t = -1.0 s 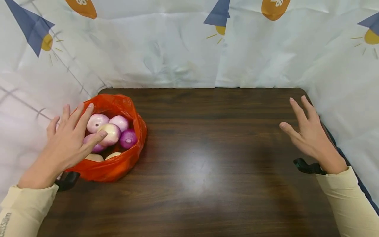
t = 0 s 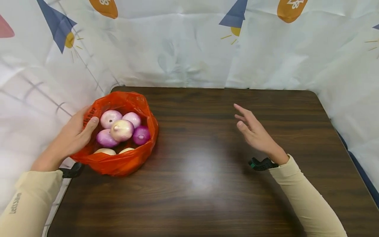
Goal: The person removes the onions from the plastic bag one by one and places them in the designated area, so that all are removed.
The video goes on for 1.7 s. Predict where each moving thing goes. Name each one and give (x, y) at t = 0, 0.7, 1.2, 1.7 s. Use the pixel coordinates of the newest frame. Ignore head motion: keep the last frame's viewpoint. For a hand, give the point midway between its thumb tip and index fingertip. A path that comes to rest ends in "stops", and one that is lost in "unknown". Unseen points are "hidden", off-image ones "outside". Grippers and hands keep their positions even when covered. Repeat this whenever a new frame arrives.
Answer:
red plastic bag: (118, 134) (118, 134) (123, 134) (130, 134)
white onion with purple streaks: (122, 130) (122, 130) (130, 130) (136, 128)
dark purple onion: (142, 136) (142, 136) (147, 132) (152, 132)
pale yellow onion: (127, 151) (127, 151) (132, 153) (138, 153)
left hand: (88, 111) (78, 117) (88, 125) (95, 128)
right hand: (232, 112) (162, 123) (148, 125) (151, 125)

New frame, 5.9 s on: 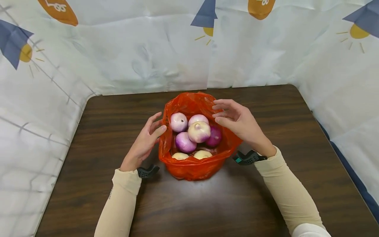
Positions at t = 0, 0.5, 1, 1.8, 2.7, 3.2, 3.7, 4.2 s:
white onion with purple streaks: (199, 132) (199, 132) (198, 132) (197, 133) (204, 127) (217, 117) (232, 110) (242, 112)
left hand: (157, 119) (158, 123) (157, 125) (158, 125) (160, 127) stops
right hand: (210, 112) (195, 124) (194, 128) (192, 132) (200, 128) (215, 117) (232, 110) (241, 112)

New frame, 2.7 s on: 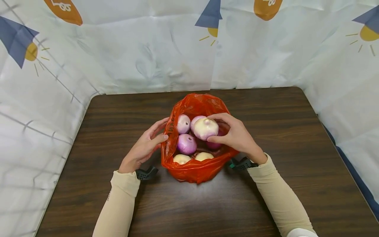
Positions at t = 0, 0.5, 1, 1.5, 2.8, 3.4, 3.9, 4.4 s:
white onion with purple streaks: (206, 128) (219, 119) (236, 113) (246, 114) (250, 118) (249, 120) stops
right hand: (202, 130) (218, 119) (235, 113) (245, 114) (248, 119) (248, 120) (250, 119) (253, 118)

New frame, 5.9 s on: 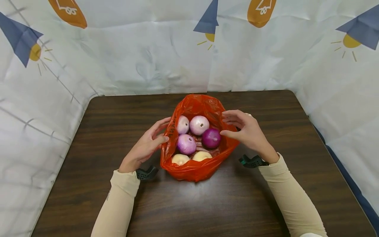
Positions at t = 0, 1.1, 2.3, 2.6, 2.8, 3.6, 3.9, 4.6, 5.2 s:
dark purple onion: (211, 138) (211, 139) (207, 141) (207, 142) (207, 142) (207, 143) (209, 139) (222, 126) (246, 116)
right hand: (218, 124) (207, 136) (205, 141) (204, 142) (204, 142) (204, 143) (207, 140) (221, 126) (246, 116)

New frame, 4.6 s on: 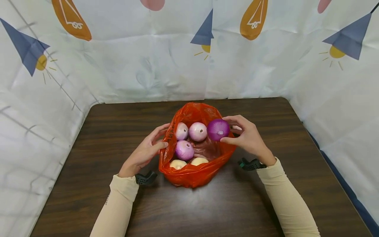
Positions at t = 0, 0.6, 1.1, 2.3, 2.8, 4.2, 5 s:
dark purple onion: (218, 130) (241, 121) (253, 118) (261, 120) (260, 123) (256, 126) (256, 126)
right hand: (217, 130) (241, 121) (254, 118) (262, 121) (261, 123) (264, 123) (251, 119)

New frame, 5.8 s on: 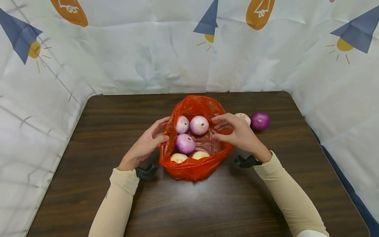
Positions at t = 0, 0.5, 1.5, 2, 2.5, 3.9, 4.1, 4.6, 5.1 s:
pale yellow onion: (200, 155) (200, 155) (200, 155) (200, 155) (199, 160) (201, 154) (202, 153) (204, 151) (213, 143)
right hand: (208, 130) (197, 145) (194, 155) (193, 161) (192, 163) (195, 156) (196, 155) (199, 152) (208, 145)

